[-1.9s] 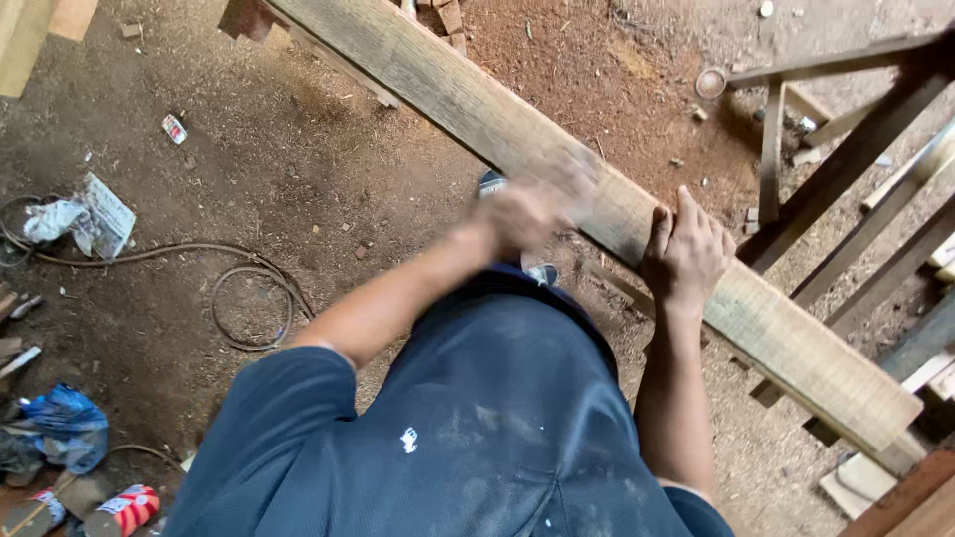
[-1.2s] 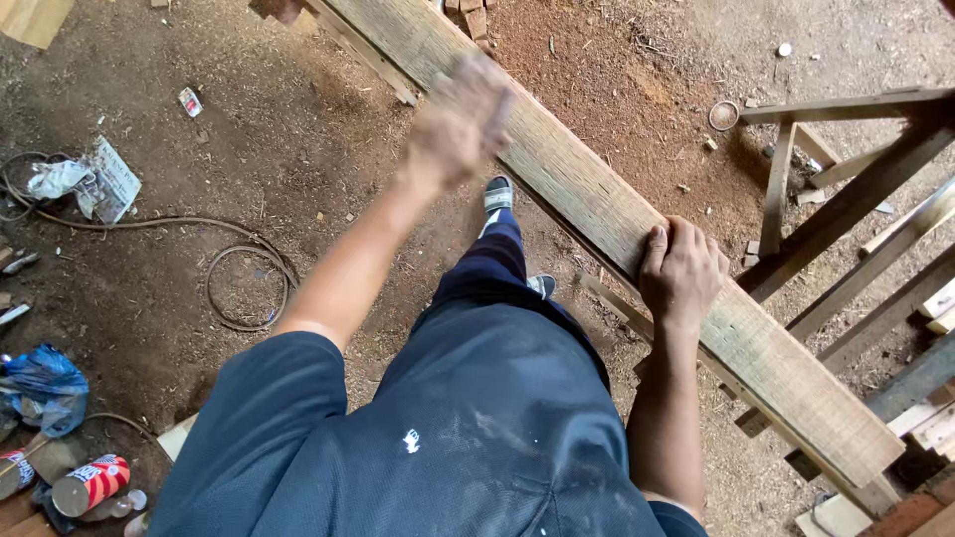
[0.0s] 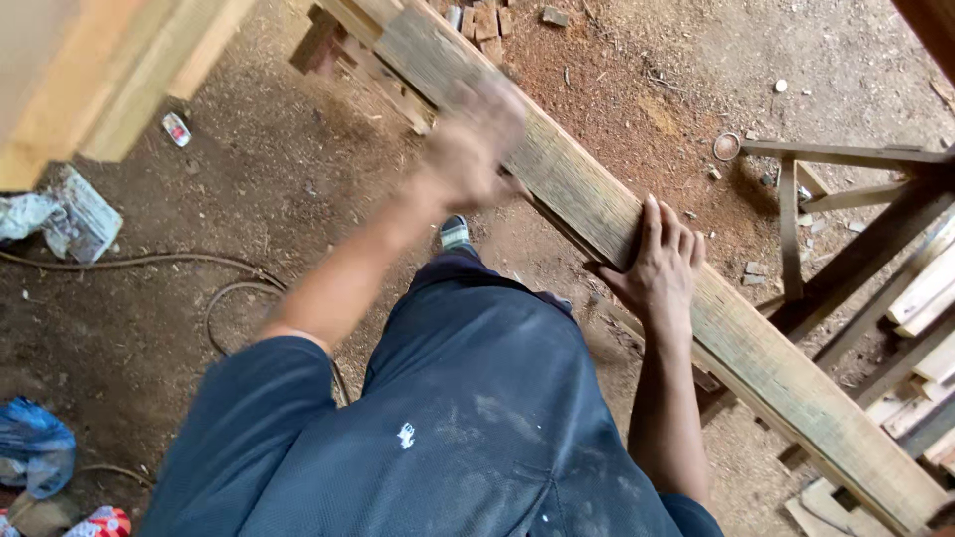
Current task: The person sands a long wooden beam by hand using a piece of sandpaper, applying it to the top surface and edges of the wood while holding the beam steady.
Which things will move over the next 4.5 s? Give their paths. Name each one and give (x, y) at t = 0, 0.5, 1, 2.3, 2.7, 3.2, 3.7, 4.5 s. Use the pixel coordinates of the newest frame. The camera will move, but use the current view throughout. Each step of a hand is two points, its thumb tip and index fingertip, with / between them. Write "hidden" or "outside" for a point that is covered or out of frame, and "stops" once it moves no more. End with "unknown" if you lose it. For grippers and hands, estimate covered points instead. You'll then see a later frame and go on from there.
folded piece of sandpaper: (489, 110) (461, 74) (450, 56) (520, 108) (565, 174) (526, 123) (493, 84) (494, 164)
left hand: (526, 186)/(518, 124) (508, 174)/(505, 88) (495, 174)/(498, 68) (524, 180)/(544, 99) (549, 253)/(578, 159) (524, 220)/(546, 129) (517, 182)/(526, 71) (484, 105)/(492, 59)
right hand: (587, 271)/(659, 199) (558, 243)/(639, 172) (545, 223)/(618, 152) (542, 216)/(619, 147) (549, 223)/(622, 152) (546, 220)/(619, 152) (548, 222)/(624, 154) (482, 185)/(495, 139)

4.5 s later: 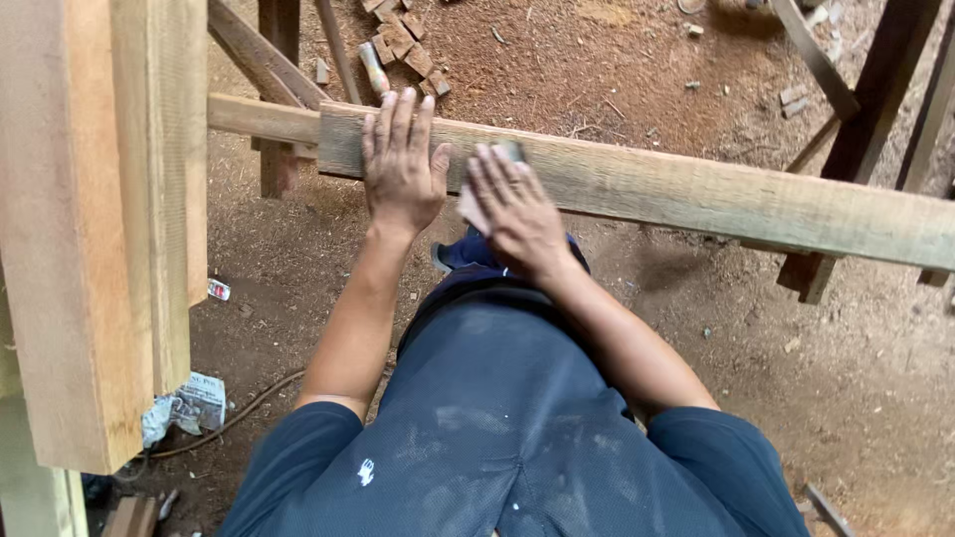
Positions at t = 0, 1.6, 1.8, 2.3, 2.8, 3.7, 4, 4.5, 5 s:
folded piece of sandpaper: (489, 182) (764, 246) (629, 230) (655, 226) (759, 222) (833, 225) (652, 195) (740, 221) (809, 250)
left hand: (448, 140)/(424, 95) (585, 256)/(611, 169) (588, 253)/(612, 173) (593, 273)/(602, 189) (630, 248)/(647, 186) (629, 223)/(635, 155) (634, 221)/(637, 159) (646, 216)/(652, 154) (736, 233)/(718, 226)
right hand: (491, 206)/(476, 161) (734, 250)/(732, 233) (625, 243)/(648, 209) (621, 254)/(670, 207) (720, 229)/(750, 214) (744, 216)/(818, 186) (601, 231)/(672, 174) (687, 257)/(728, 211) (752, 278)/(814, 229)

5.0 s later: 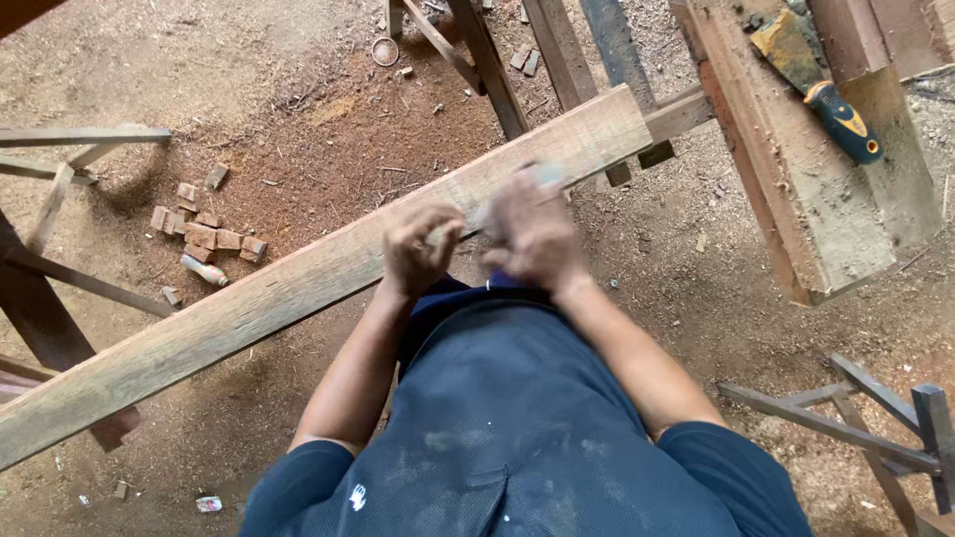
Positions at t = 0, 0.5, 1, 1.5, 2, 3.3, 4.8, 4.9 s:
folded piece of sandpaper: (518, 194) (520, 186) (601, 128) (647, 126) (527, 178) (397, 264) (246, 368) (295, 353)
left hand: (463, 219)/(460, 216) (485, 206)/(476, 172) (509, 223)/(479, 172) (506, 220)/(477, 171) (517, 249)/(484, 166) (399, 285)/(401, 267) (233, 404)/(264, 378) (262, 392)/(282, 370)
right hand: (487, 251)/(514, 172) (508, 244)/(529, 157) (543, 184)/(583, 99) (565, 175)/(623, 117) (508, 231)/(534, 147) (560, 139)/(582, 130) (353, 344)/(298, 277) (352, 345)/(299, 277)

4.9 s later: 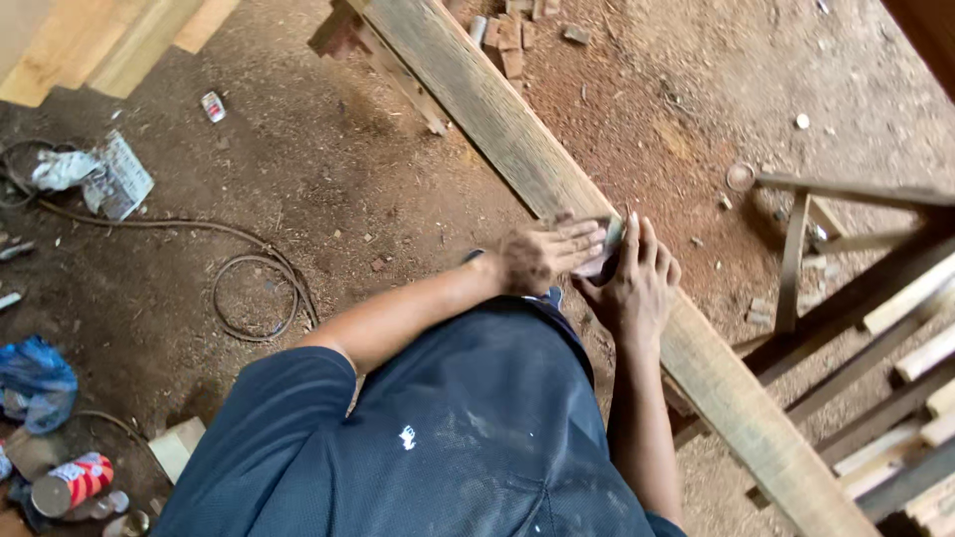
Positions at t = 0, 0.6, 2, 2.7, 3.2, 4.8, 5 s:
folded piece of sandpaper: (601, 249) (507, 105) (515, 134) (504, 117) (569, 182) (618, 237) (603, 216)
left hand: (550, 220)/(567, 231) (503, 116)/(508, 89) (477, 128)/(514, 111) (483, 148)/(522, 124) (544, 181)/(572, 166) (561, 209)/(577, 182) (576, 220)/(586, 223)
right hand: (563, 272)/(638, 214) (528, 246)/(594, 175) (500, 193)/(560, 125) (548, 269)/(632, 208) (577, 295)/(655, 234) (574, 277)/(661, 224) (571, 276)/(660, 221)

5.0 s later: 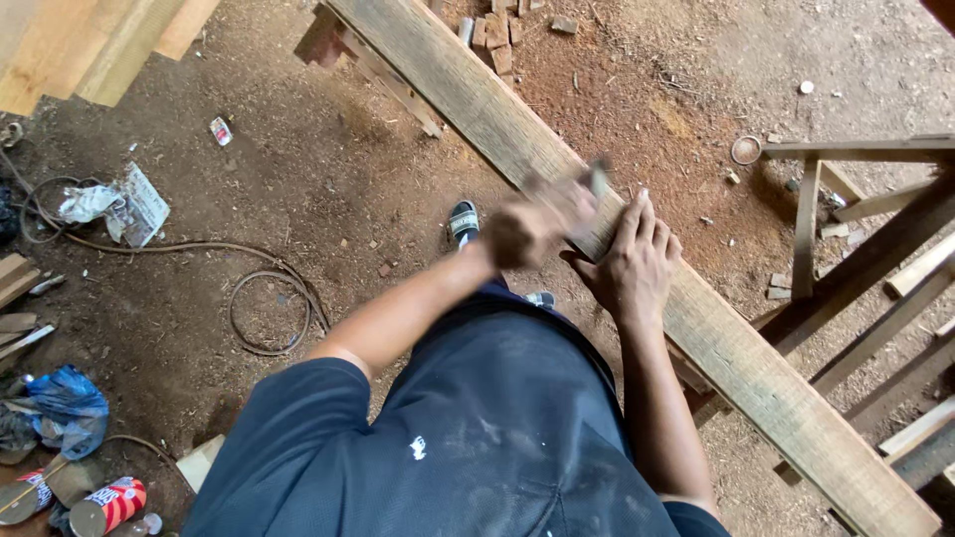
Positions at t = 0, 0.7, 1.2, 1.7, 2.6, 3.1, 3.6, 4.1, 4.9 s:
folded piece of sandpaper: (585, 191) (625, 214) (713, 327) (600, 235) (648, 262) (688, 363) (708, 389) (676, 345) (660, 319)
left hand: (558, 198)/(569, 200) (607, 279)/(591, 257) (520, 194)/(534, 121) (494, 203)/(541, 154) (509, 195)/(538, 159) (510, 205)/(540, 144) (509, 208)/(546, 160) (539, 252)/(600, 196) (539, 273)/(622, 224)
right hand: (562, 257)/(647, 192) (590, 251)/(619, 199) (690, 302)/(691, 298) (583, 249)/(596, 234) (614, 257)/(636, 248) (671, 333)/(667, 339) (684, 339)/(688, 338) (642, 324)/(637, 310) (638, 331)/(643, 311)

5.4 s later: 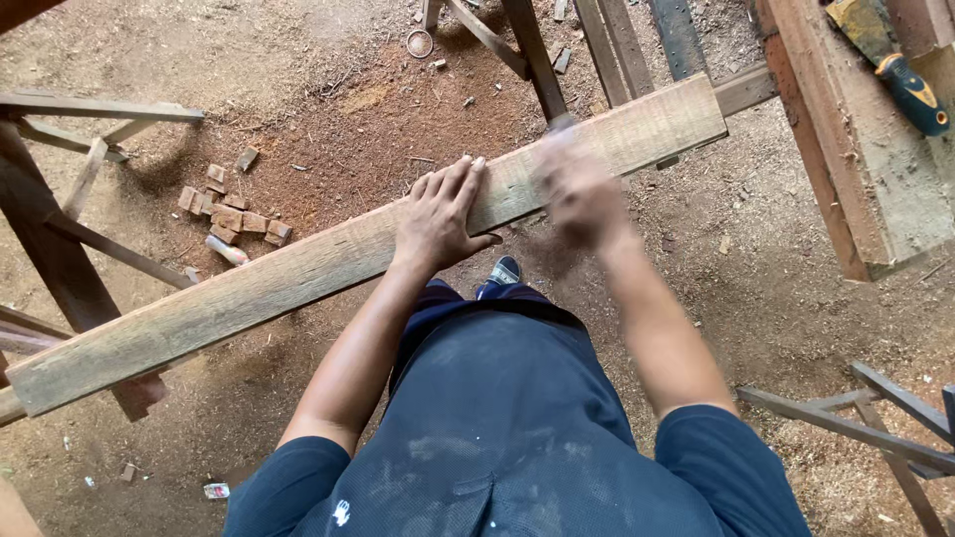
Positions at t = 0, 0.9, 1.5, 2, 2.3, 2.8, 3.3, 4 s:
folded piece of sandpaper: (560, 143) (499, 197) (453, 175) (418, 144) (384, 134) (397, 153) stops
putty knife with black and orange handle: (888, 63) (888, 63) (888, 63) (888, 63) (865, 15) (661, 114) (666, 123) (640, 131)
left hand: (499, 242)/(476, 159) (499, 243)/(487, 159) (464, 190)/(462, 186) (413, 179)/(409, 178) (375, 155)/(369, 156) (382, 159)/(374, 151) (380, 156)/(384, 156) (384, 150)/(381, 157)
right hand: (563, 167)/(548, 173) (497, 231)/(492, 208) (566, 202)/(568, 169) (883, 51)/(879, 57) (887, 36)/(880, 41) (672, 151)/(656, 125) (668, 153)/(649, 135) (646, 156)/(624, 139)

